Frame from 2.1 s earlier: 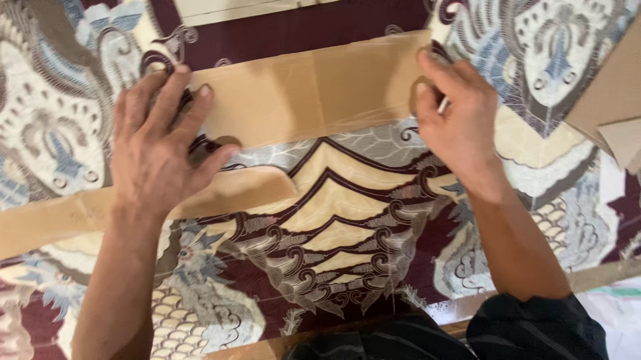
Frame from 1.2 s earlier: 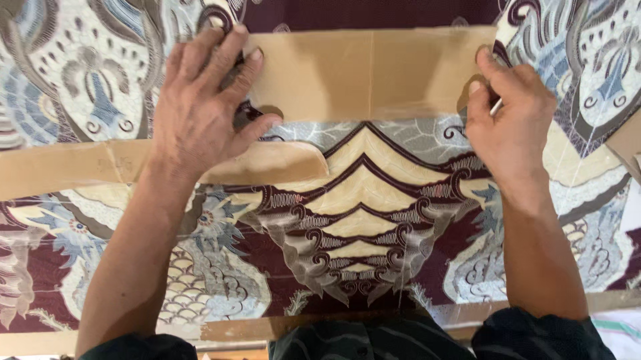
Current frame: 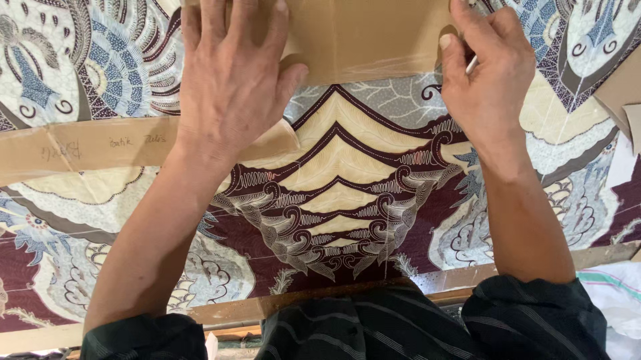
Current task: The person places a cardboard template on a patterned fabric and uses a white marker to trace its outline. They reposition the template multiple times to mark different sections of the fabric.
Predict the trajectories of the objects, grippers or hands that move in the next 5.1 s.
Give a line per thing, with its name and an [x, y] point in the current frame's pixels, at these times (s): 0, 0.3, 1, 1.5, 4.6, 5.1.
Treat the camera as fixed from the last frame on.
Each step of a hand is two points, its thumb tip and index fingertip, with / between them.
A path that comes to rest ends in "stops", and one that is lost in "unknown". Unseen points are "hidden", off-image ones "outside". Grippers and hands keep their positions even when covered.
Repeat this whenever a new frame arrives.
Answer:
small cardboard template with clipped corners: [335, 30] [334, 27] [337, 28] [338, 33] [356, 21] [356, 21]
white tailor's chalk: [471, 65] [472, 66] [470, 69] [472, 68] outside outside
left hand: [298, 65]/[269, 1] [332, 67]/[277, 8] [332, 71]/outside [316, 72]/outside [317, 62]/outside [338, 69]/[314, 10]
right hand: [452, 45]/[456, 4] [447, 42]/outside [458, 48]/[459, 16] [451, 45]/[452, 12] outside outside

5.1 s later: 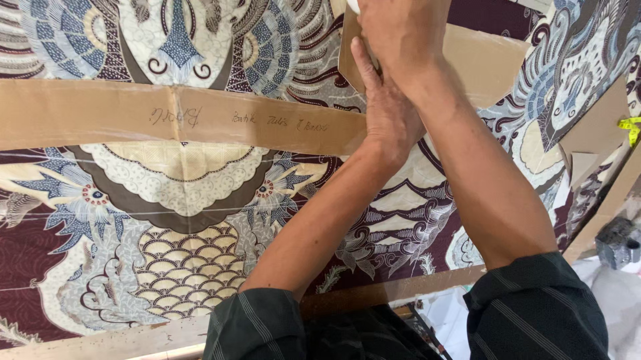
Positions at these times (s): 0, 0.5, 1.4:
white tailor's chalk: [354, 5] [347, 42] hidden
left hand: [426, 91]/[421, 42] [401, 71]/[415, 50] [432, 85]/[422, 25]
right hand: outside/[375, 2] [359, 21]/[361, 25] outside

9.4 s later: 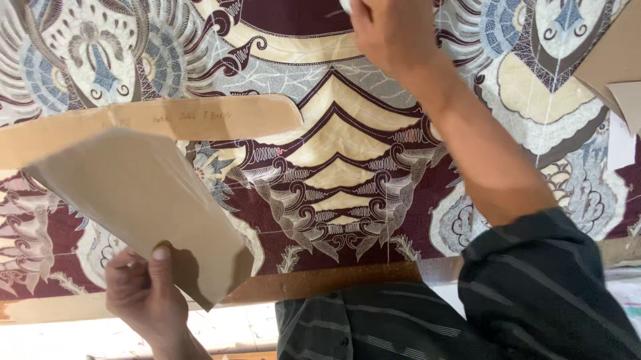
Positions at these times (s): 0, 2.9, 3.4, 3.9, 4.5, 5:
small cardboard template with clipped corners: [145, 210] [196, 45] [189, 36] [193, 35] [201, 22] [192, 31]
white tailor's chalk: hidden hidden hidden hidden [304, 15] [318, 12]
left hand: [160, 249]/[152, 252] [96, 58]/[80, 56] [110, 58]/[86, 36] [176, 80]/[159, 42] [137, 63]/[121, 57] [88, 42]/[76, 32]

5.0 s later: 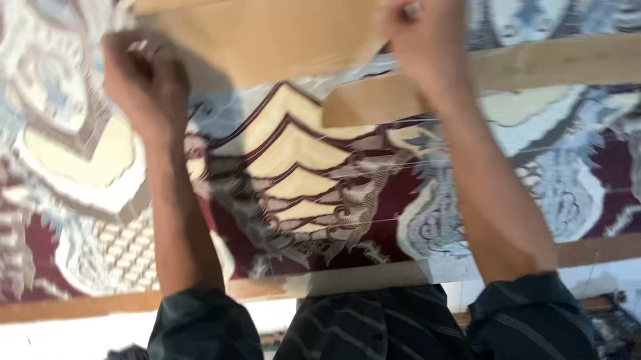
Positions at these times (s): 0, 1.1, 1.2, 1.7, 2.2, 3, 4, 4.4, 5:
white tailor's chalk: [412, 10] outside outside outside outside [388, 1] hidden hidden hidden
large cardboard pattern sheet: [180, 3] outside outside outside outside stops
left hand: [160, 54]/[149, 44] outside outside outside [247, 76]/[237, 40] [253, 87]/[244, 52] [251, 81]/[240, 43] [247, 78]/[238, 37] [254, 77]/[237, 37]
right hand: [385, 9]/[388, 13] outside outside outside [371, 13]/[390, 3] [372, 11]/[392, 5] [367, 4]/[381, 7] unknown

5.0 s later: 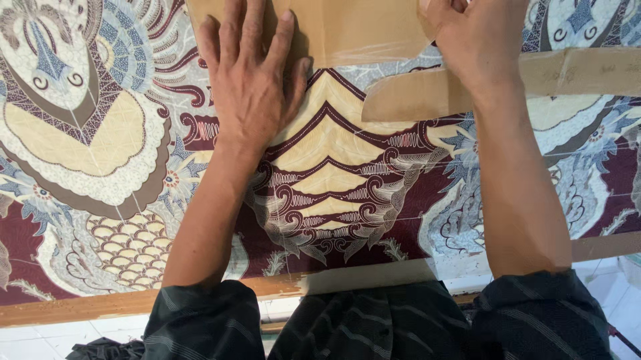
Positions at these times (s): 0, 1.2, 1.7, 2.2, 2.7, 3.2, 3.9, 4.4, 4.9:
small cardboard template with clipped corners: [324, 20] [306, 13] stops
white tailor's chalk: hidden hidden outside [181, 2] [153, 21] outside outside outside outside
left hand: [295, 64]/[283, 16] [322, 54]/outside [313, 57]/outside [317, 53]/outside [312, 63]/outside [311, 63]/outside [319, 50]/outside [337, 42]/outside [381, 22]/outside
right hand: outside/[448, 6] outside outside outside [155, 8]/[155, 7] outside outside outside outside

